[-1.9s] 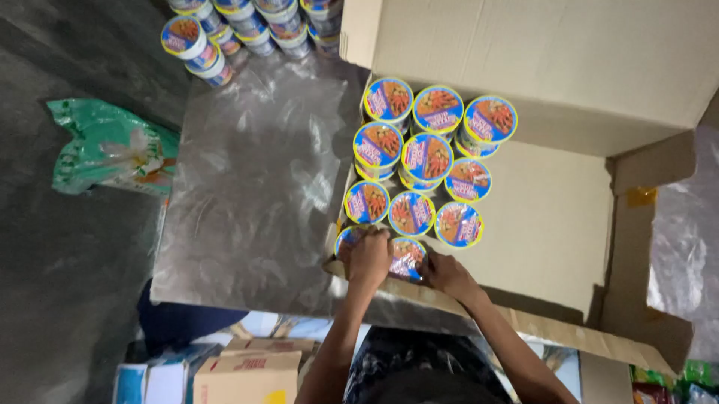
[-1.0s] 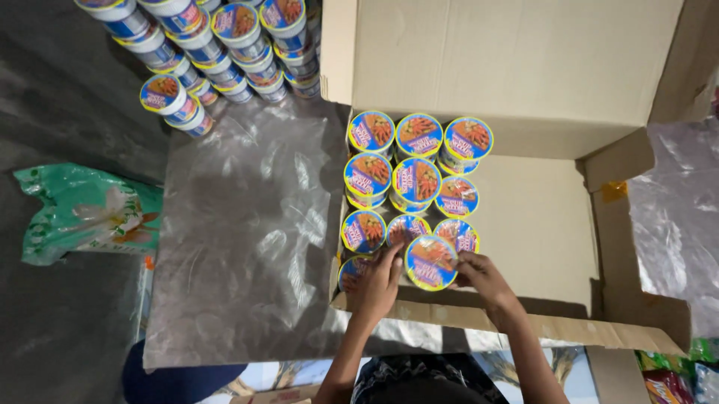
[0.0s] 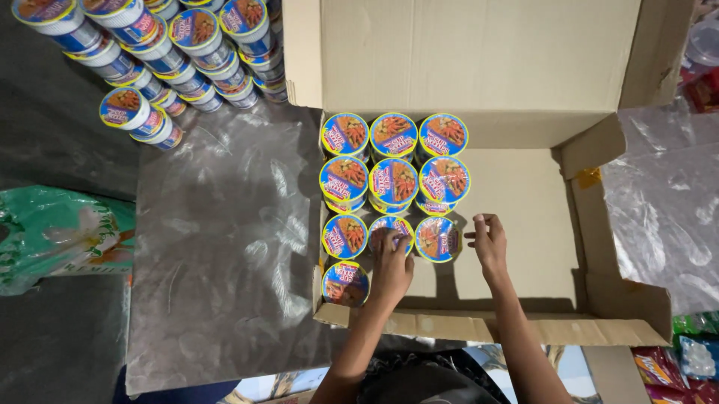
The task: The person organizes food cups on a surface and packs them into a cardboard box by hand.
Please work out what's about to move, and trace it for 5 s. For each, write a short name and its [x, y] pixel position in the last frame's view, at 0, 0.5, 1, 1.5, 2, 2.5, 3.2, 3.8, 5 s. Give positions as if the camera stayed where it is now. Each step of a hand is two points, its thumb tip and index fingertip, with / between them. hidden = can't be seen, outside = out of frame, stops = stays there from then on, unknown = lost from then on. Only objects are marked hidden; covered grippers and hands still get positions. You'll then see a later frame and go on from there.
blue-lidded noodle cup: [345, 284] [345, 282] [351, 283] [369, 285] [340, 245] [337, 241] stops
blue-lidded noodle cup: [437, 239] [437, 239] [437, 239] [437, 239] [437, 239] [435, 247] [433, 255] [427, 253] [391, 244]
left hand: [411, 259]/[411, 238] [347, 283]/[339, 267] [357, 288]/[340, 259] [362, 282]/[349, 259] [345, 260]/[328, 230] [357, 260]/[356, 243] [431, 267]/[416, 250] [402, 262]/[393, 239] [386, 227]/[373, 197]
right hand: [479, 216]/[476, 218] [380, 296]/[383, 289] [369, 285]/[380, 283] [394, 283]/[396, 283] [364, 243]/[371, 254] [431, 237]/[430, 235] [453, 247]/[458, 247] [455, 249]/[457, 251] [416, 216]/[411, 208]

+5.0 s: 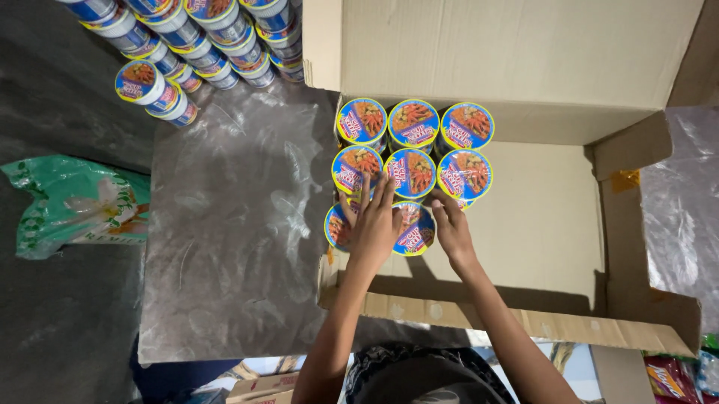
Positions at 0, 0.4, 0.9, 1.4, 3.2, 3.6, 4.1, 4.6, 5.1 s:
blue-lidded noodle cup: [465, 175] [465, 175] [462, 174] [463, 173] [480, 169] stops
blue-lidded noodle cup: hidden hidden hidden hidden outside outside outside [154, 82] [186, 160]
blue-lidded noodle cup: [216, 11] [216, 11] [216, 11] [216, 11] [216, 11] [216, 11] [216, 11] [219, 15] [198, 37]
left hand: [404, 213]/[393, 181] [404, 211]/[390, 181] [404, 213]/[388, 182] [362, 252]/[344, 227] [351, 206]/[340, 178] [226, 77]/[181, 48] [214, 6]/outside [208, 102]/[163, 89] [227, 182]/[192, 170]
right hand: [435, 203]/[430, 195] [435, 207]/[435, 194] [450, 199]/[457, 166] [451, 201]/[454, 168] unknown

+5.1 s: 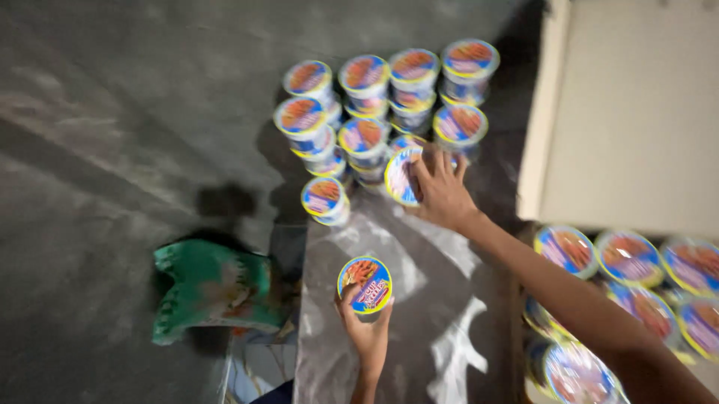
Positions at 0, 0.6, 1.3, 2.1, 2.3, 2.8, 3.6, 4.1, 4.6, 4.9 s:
blue-lidded noodle cup: [365, 285] [528, 373] outside outside outside outside [695, 253] [708, 250] stops
blue-lidded noodle cup: [410, 177] outside [713, 390] outside outside outside [690, 359] [706, 382] hidden hidden
left hand: [391, 301]/[359, 288] [542, 399]/[499, 362] outside outside outside outside [685, 393]/[699, 362] outside [622, 352]/[620, 338] [502, 265]/[501, 251]
right hand: [410, 212]/[417, 159] outside [636, 397]/[657, 347] outside outside outside [663, 283]/[689, 255] [653, 348]/[642, 331] unknown

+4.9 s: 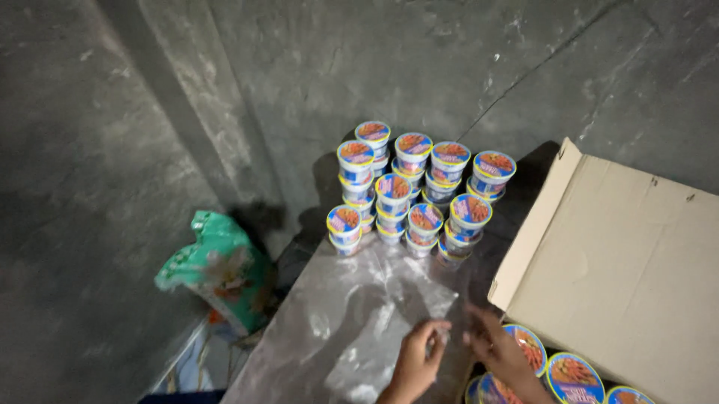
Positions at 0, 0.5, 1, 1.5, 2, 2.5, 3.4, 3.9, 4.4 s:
blue-lidded noodle cup: [471, 213] [464, 207] [447, 210] [493, 299] outside outside outside outside outside
left hand: [442, 335]/[447, 324] [451, 227]/[445, 218] [438, 215]/[432, 209] [472, 285]/[462, 277] outside outside outside outside outside
right hand: [466, 337]/[467, 308] [468, 225]/[492, 219] [449, 231]/[469, 215] [474, 331]/[528, 287] outside outside outside outside outside

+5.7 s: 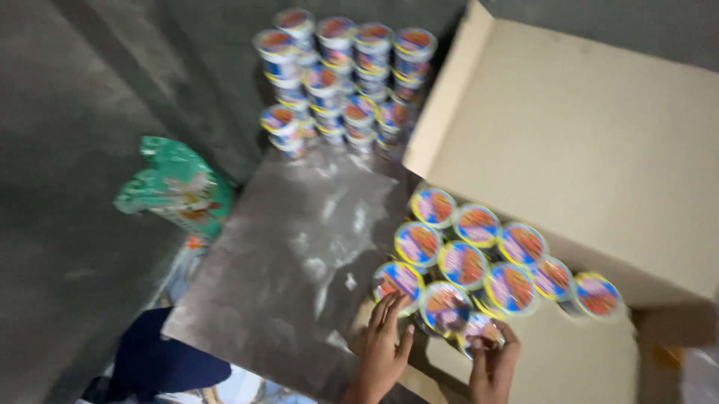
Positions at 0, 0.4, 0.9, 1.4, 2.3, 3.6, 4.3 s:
blue-lidded noodle cup: [280, 121] [280, 121] [280, 121] [280, 121] [355, 155] [625, 358] [630, 343]
left hand: [412, 329]/[406, 296] [357, 289]/[349, 265] [317, 203]/[310, 187] [302, 148]/[290, 140] [331, 157]/[332, 155] [588, 364]/[591, 335] [572, 330]/[603, 303]
right hand: [478, 341]/[499, 324] [408, 279]/[415, 260] [340, 201]/[341, 191] [317, 152]/[329, 145] [361, 173]/[385, 160] [600, 373]/[656, 370] [608, 360]/[635, 339]

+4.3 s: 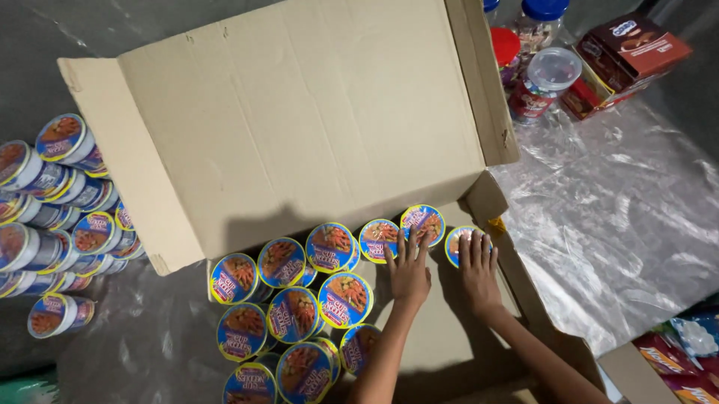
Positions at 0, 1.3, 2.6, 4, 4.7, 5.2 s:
blue-lidded noodle cup: [465, 247] [451, 208] stops
blue-lidded noodle cup: [52, 315] [52, 315] [73, 327] outside [422, 340] [418, 327]
left hand: [426, 269]/[426, 232] [445, 338]/[449, 307] [109, 351]/[93, 343] outside/[142, 397] [425, 355]/[411, 321] [413, 363]/[403, 326]
right hand: [465, 267]/[467, 236] [444, 281]/[452, 244] [134, 333]/[129, 319] outside/[202, 366] [436, 354]/[451, 308] [432, 325]/[436, 293]

